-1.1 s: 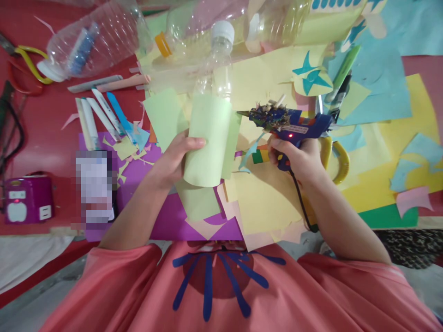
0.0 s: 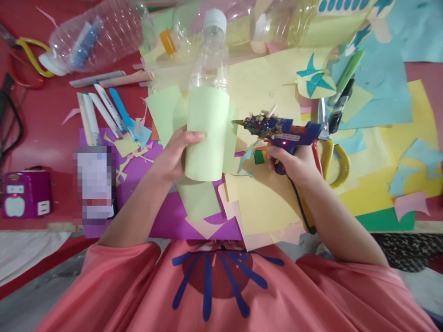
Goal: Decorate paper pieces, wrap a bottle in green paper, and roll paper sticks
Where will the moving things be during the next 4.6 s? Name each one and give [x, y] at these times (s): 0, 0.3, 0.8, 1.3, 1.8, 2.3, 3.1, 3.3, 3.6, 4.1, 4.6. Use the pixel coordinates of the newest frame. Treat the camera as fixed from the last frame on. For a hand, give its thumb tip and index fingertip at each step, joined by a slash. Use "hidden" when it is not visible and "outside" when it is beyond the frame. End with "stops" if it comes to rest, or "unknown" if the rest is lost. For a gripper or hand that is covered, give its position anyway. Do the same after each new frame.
clear bottle wrapped in green paper: [208, 109] [204, 104] [194, 97] [187, 93] [178, 87] [175, 86] [188, 93] [194, 97] [199, 101] [206, 107] [210, 111]
blue hot glue gun: [285, 136] [281, 138] [276, 143] [271, 147] [268, 150] [267, 152] [275, 145] [278, 143] [284, 139] [292, 133] [299, 128]
left hand: [205, 134]/[209, 134] [200, 130]/[207, 131] [194, 124]/[197, 128] [189, 120]/[194, 117] [182, 116]/[187, 113] [177, 113]/[182, 110] [188, 122]/[186, 118] [193, 125]/[193, 126] [196, 128]/[201, 129] [200, 133]/[205, 134] [201, 138]/[213, 134]
right hand: [263, 149]/[275, 162] [261, 151]/[271, 161] [256, 156]/[271, 165] [256, 162]/[266, 162] [255, 165]/[263, 167] [254, 166]/[262, 166] [257, 159]/[268, 161] [259, 156]/[271, 160] [264, 154]/[276, 164] [268, 149]/[281, 160] [272, 145]/[286, 150]

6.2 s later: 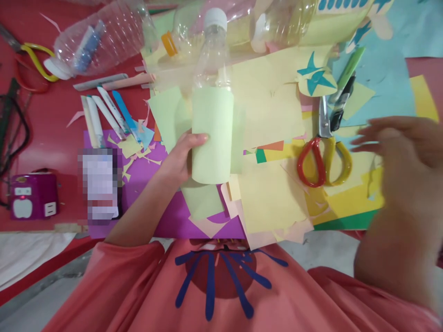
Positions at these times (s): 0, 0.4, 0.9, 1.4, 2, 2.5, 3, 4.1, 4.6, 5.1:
clear bottle wrapped in green paper: [213, 111] [214, 113] [220, 118] [223, 120] [217, 115] [209, 108] [205, 105] [188, 97] [198, 103] [227, 124]
left hand: [208, 135]/[213, 134] [211, 134]/[213, 135] [216, 139]/[222, 136] [221, 142]/[225, 137] [216, 137]/[219, 131] [210, 130]/[213, 125] [204, 127]/[217, 128] [189, 116]/[202, 117] [199, 119]/[215, 121] [223, 143]/[225, 142]
right hand: [375, 133]/[368, 128] [266, 110]/[236, 126] [266, 119]/[233, 120] [258, 128]/[235, 110] [263, 144]/[238, 108] [241, 183]/[229, 122] unknown

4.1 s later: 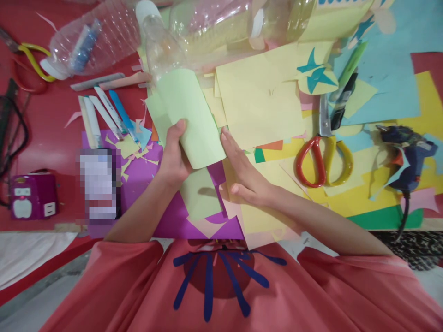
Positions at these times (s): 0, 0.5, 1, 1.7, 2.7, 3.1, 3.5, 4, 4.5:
clear bottle wrapped in green paper: [183, 97] [194, 102] [224, 124] [176, 90] [233, 132] [234, 139] [266, 105] [240, 116] [254, 104]
left hand: [185, 116]/[199, 117] [195, 119]/[213, 121] [219, 143]/[223, 142] [181, 109]/[197, 101] [225, 151]/[225, 122] [230, 155]/[231, 122] [195, 117]/[211, 105] [171, 120]/[178, 100] [205, 138]/[194, 99]
right hand: [229, 196]/[220, 133] [241, 184]/[219, 136] [259, 160]/[233, 117] [230, 191]/[215, 144] [249, 148]/[250, 109] [246, 144]/[241, 121] [271, 122]/[269, 94] [279, 116]/[255, 103] [256, 119]/[249, 135]

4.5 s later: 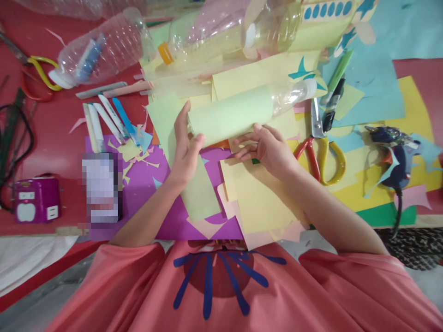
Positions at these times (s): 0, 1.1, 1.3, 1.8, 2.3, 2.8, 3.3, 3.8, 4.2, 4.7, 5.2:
clear bottle wrapped in green paper: [249, 109] [251, 94] stops
light green paper strip: [194, 177] [185, 161] [200, 168] [209, 177] [189, 147] [192, 149] [217, 156] [221, 147] [223, 150] [232, 162] [230, 168]
left hand: [204, 141]/[193, 105] [187, 133]/[176, 106] [181, 126]/[174, 108] [208, 149]/[208, 119] [171, 117]/[166, 105] [175, 123]/[152, 93] [208, 137]/[202, 113] [201, 132]/[213, 122] [223, 147]/[218, 129] [233, 164]/[224, 120] [227, 149]/[222, 137]
right hand: [250, 122]/[245, 138] [255, 130]/[254, 110] [247, 136]/[244, 117] [237, 146]/[229, 130] [233, 157]/[216, 144] [239, 172]/[235, 180] unknown

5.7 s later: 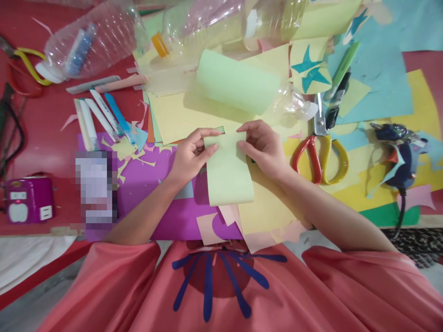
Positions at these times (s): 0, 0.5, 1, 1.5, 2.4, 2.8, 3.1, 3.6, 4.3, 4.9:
light green paper strip: [228, 168] [226, 169] [225, 171] [225, 171] [225, 171] [225, 172] [225, 179] [230, 156] [230, 122] [235, 116]
left hand: [223, 146]/[219, 138] [222, 144]/[220, 140] [220, 144]/[219, 141] [220, 144]/[219, 143] [219, 143]/[222, 141] [217, 144]/[222, 142] [221, 150]/[227, 149] [221, 164]/[224, 130] [195, 125]/[175, 110] [199, 129]/[195, 126]
right hand: [237, 145]/[239, 135] [238, 144]/[238, 138] [236, 144]/[237, 139] [236, 144]/[237, 141] [236, 144]/[238, 141] [236, 143]/[238, 142] [232, 149]/[230, 147] [254, 127]/[258, 138] [267, 116]/[268, 129] [274, 113]/[273, 126]

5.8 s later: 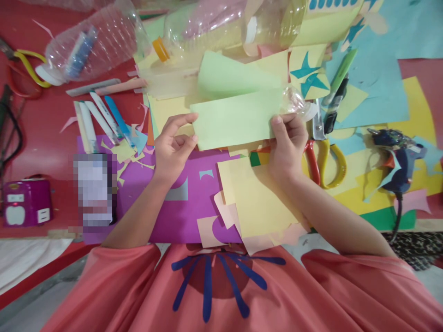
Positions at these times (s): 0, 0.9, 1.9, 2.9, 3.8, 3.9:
light green paper strip: [236, 120] [238, 118] [244, 118] [238, 151] stops
left hand: [198, 137]/[196, 118] [201, 141]/[192, 112] [211, 154]/[202, 113] [240, 186]/[253, 174] [243, 197]/[259, 183] [243, 198]/[259, 183]
right hand: [276, 117]/[275, 129] [277, 116]/[276, 129] [281, 114]/[280, 127] [238, 126]/[245, 134] [329, 91]/[328, 89] [330, 105]/[344, 88]

